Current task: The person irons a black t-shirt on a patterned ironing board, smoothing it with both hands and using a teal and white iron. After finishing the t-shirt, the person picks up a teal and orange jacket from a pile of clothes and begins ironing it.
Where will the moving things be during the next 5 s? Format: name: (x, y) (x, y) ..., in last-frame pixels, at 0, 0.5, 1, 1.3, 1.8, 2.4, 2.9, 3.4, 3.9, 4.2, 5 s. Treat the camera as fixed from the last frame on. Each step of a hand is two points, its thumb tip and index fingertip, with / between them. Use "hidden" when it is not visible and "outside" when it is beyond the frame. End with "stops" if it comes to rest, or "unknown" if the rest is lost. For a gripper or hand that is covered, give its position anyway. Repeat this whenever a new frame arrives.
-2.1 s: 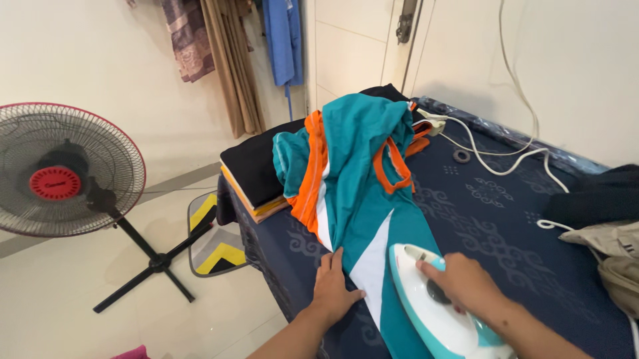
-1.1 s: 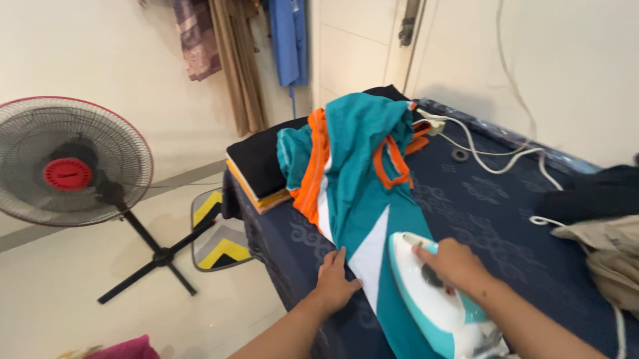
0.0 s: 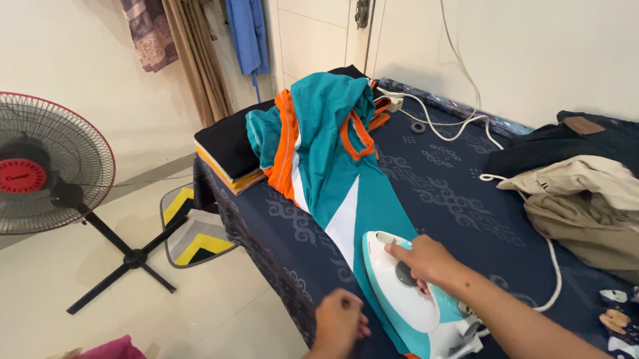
teal and white iron: (414, 294) (407, 283) (402, 273) (398, 267) (393, 260) (401, 273) (399, 270) (396, 225) (392, 200) (441, 218) (479, 205)
left hand: (357, 300)/(362, 304) (350, 266)/(340, 273) (351, 261)/(345, 265) (347, 257)/(340, 270) (323, 225)/(322, 238) (314, 211)/(312, 213) (309, 214)/(301, 214) (306, 216)/(299, 216) (300, 211)/(300, 222) (305, 221)/(304, 218) (342, 295)/(336, 297)
right hand: (388, 247)/(413, 273) (381, 232)/(400, 258) (398, 273)/(396, 218) (383, 260)/(389, 226) (374, 236)/(382, 221) (391, 261)/(394, 246) (386, 255)/(387, 234) (380, 201)/(389, 190) (380, 177)/(389, 171) (426, 190)/(439, 183) (390, 182)/(388, 180)

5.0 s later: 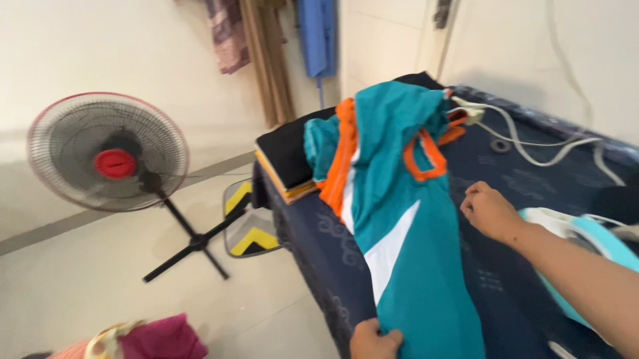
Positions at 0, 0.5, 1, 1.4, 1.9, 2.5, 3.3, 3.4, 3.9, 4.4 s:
teal and orange jacket: (394, 199) (379, 200) (371, 181) (355, 179) (363, 188) (354, 168) (357, 167) (381, 143) (458, 89) (416, 190)
left hand: (393, 334)/(386, 333) (289, 343)/(285, 339) (340, 215)/(360, 238) (297, 201)/(307, 206) (326, 235)/(337, 235) (336, 172)/(329, 182) (334, 32)/(319, 65) outside/(347, 29) outside (352, 181)/(346, 184)
right hand: (466, 210)/(463, 207) (405, 217)/(410, 196) (344, 194)/(351, 204) (338, 218)/(318, 200) (397, 255)/(378, 238) (334, 196)/(336, 168) (489, 196)/(460, 194) (532, 195)/(497, 189) (626, 233)/(584, 216) outside

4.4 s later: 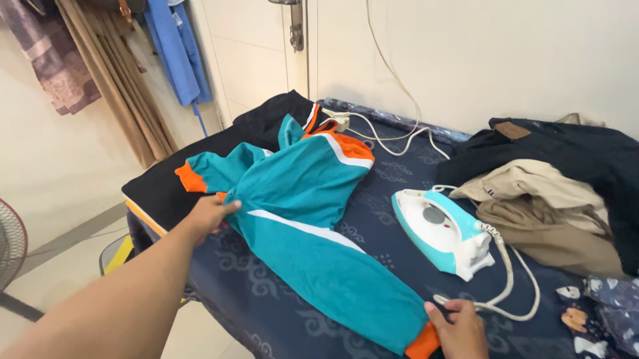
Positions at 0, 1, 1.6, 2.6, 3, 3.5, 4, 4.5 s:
teal and orange jacket: (295, 199) (289, 214) (284, 229) (292, 227) (292, 222) (291, 228) stops
left hand: (241, 205)/(235, 209) (233, 235)/(223, 241) (210, 260)/(192, 258) (320, 254)/(337, 250) (328, 249)/(334, 237) outside outside outside
right hand: (428, 312)/(451, 309) (405, 346)/(411, 330) outside outside/(452, 358) outside outside/(454, 354) outside/(458, 355) outside

